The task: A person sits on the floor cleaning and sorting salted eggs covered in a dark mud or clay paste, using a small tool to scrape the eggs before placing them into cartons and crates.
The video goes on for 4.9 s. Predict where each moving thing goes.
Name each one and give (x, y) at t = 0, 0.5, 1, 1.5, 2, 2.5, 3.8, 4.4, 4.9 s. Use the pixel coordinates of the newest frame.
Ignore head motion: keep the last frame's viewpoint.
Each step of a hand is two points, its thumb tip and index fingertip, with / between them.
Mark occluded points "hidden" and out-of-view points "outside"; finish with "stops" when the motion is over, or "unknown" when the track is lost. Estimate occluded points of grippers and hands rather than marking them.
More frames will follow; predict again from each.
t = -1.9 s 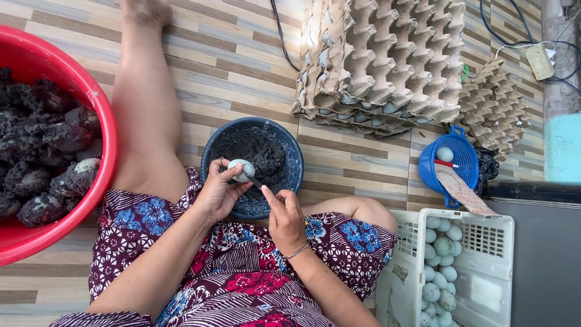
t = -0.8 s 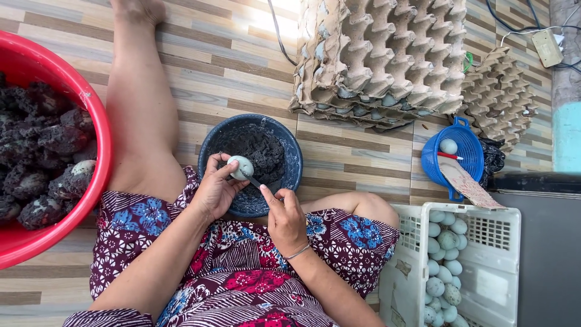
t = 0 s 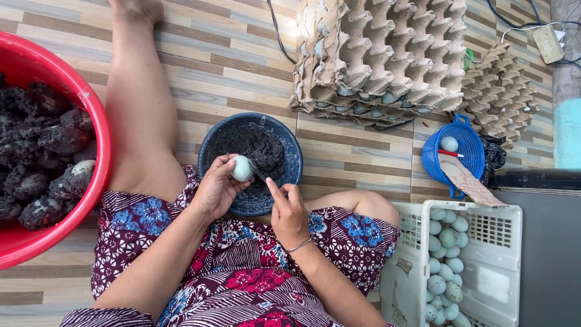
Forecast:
small scraping knife: (261, 175) (258, 179) (250, 185) (258, 177) (258, 178) (259, 179) (250, 186) (260, 178) (260, 178)
left hand: (231, 159)/(233, 155) (230, 161)/(241, 153) (231, 157)/(234, 162) (233, 158)/(235, 165) (232, 158)/(241, 165) (232, 161)/(245, 165) (230, 164)/(250, 165) stops

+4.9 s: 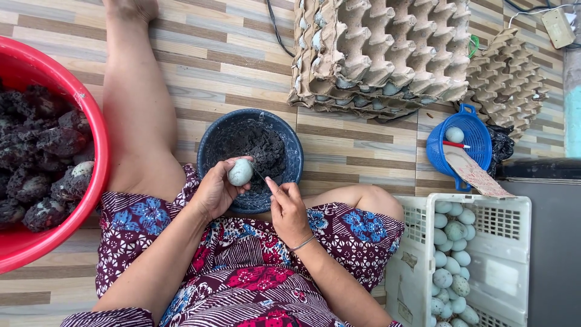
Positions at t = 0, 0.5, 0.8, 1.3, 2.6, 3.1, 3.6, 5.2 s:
pale blue egg: (240, 173) (241, 170) (237, 168) (239, 168) outside (459, 306) (467, 307) (494, 292)
small scraping knife: (261, 174) (262, 176) (253, 182) (253, 181) outside (472, 308) (478, 311) (529, 303)
empty cardboard egg tray: (401, 41) (401, 41) (401, 41) (401, 41) (401, 41) (422, 29) (450, 12) (532, 78)
left hand: (232, 163)/(248, 156) (233, 162)/(244, 155) (230, 159)/(232, 158) (230, 158)/(233, 158) unknown
right hand: (274, 197)/(265, 177) (275, 198)/(265, 180) (272, 200)/(258, 184) (272, 200)/(259, 182) (471, 323)/outside (456, 299)/(457, 314) (463, 303)/(461, 316) (480, 288)/(477, 303)

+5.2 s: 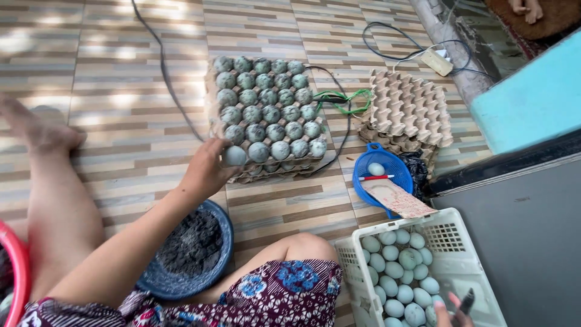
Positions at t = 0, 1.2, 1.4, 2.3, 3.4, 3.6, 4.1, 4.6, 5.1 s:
small scraping knife: (467, 302) (184, 247) (195, 237) (182, 250) (187, 250) (192, 246) (183, 252) (194, 243) (189, 243)
mud-speckled pale egg: (233, 156) (171, 241) (172, 243) stops
left hand: (238, 172)/(231, 145) (183, 247)/(174, 225) (182, 249)/(175, 228) (185, 253)/(175, 225) (196, 260)/(179, 231) (196, 259)/(179, 231) (179, 252)/(171, 232) (177, 253)/(169, 232) (181, 250)/(166, 239)
right hand: (424, 302)/(427, 318) (203, 256)/(189, 246) (210, 249)/(197, 239) (203, 260)/(188, 250) (207, 259)/(192, 249) (209, 256)/(195, 246) (203, 264)/(189, 252) (207, 257)/(196, 244) (207, 258)/(196, 244)

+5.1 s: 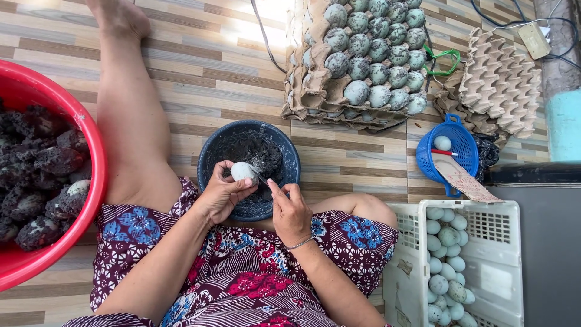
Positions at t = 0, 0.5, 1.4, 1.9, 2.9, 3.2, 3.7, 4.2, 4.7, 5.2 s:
small scraping knife: (261, 176) (258, 182) (260, 182) (255, 189) (266, 179) (263, 178) (297, 161) (290, 170) (253, 192) (248, 198)
mud-speckled pale egg: (244, 174) (244, 173) (243, 173) (246, 174) (247, 176) (248, 176) (271, 168) (262, 172) (243, 179) (244, 181)
left hand: (250, 181)/(232, 166) (250, 176)/(231, 168) (245, 174)/(233, 171) (237, 181)/(244, 163) (237, 188)/(248, 159) (240, 190)/(250, 160) (259, 178)/(276, 153) (254, 174)/(266, 156) (236, 172)/(243, 166) (236, 174)/(246, 168)
right hand: (275, 194)/(267, 179) (271, 199)/(263, 184) (268, 201)/(262, 184) (265, 205)/(258, 188) (276, 195)/(270, 180) (277, 195)/(269, 180) (308, 180)/(303, 168) (299, 188)/(295, 174) (270, 206)/(258, 195) (267, 212)/(254, 202)

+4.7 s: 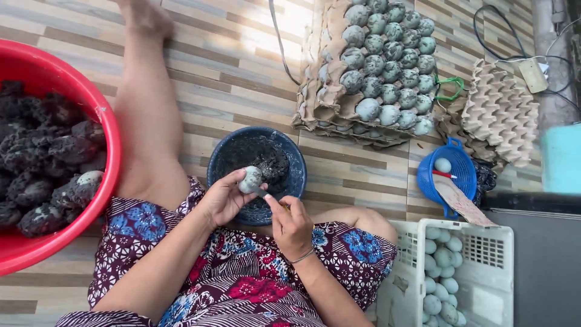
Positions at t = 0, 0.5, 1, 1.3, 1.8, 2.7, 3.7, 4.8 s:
small scraping knife: (260, 192) (255, 198) (270, 187) (254, 200) (257, 201) (265, 196) (254, 202) (265, 196)
mud-speckled pale egg: (250, 179) (251, 181) (250, 185) (249, 184) (248, 185) (249, 188) (246, 189) (244, 192)
left hand: (244, 172)/(251, 167) (244, 173)/(253, 168) (241, 177)/(256, 171) (239, 175)/(255, 170) (235, 174)/(254, 167) (240, 173)/(258, 173) (238, 169)/(257, 178) (242, 175)/(259, 181)

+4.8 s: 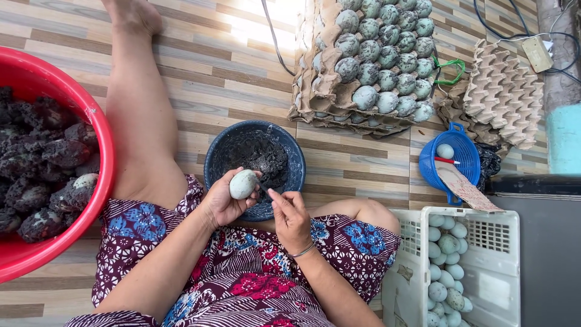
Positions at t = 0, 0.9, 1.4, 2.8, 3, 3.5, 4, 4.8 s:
small scraping knife: (263, 187) (260, 188) (263, 183) (257, 192) (263, 184) (255, 196) (248, 199) (264, 190)
left hand: (240, 166)/(257, 172) (238, 165)/(251, 177) (237, 165)/(250, 177) (240, 167)/(250, 171) stops
right hand: (277, 202)/(268, 190) (276, 202)/(267, 191) (279, 198)/(270, 187) (273, 203)/(264, 194) (279, 197)/(270, 187) (272, 205)/(262, 197) (271, 208)/(261, 201) (279, 201)/(269, 192)

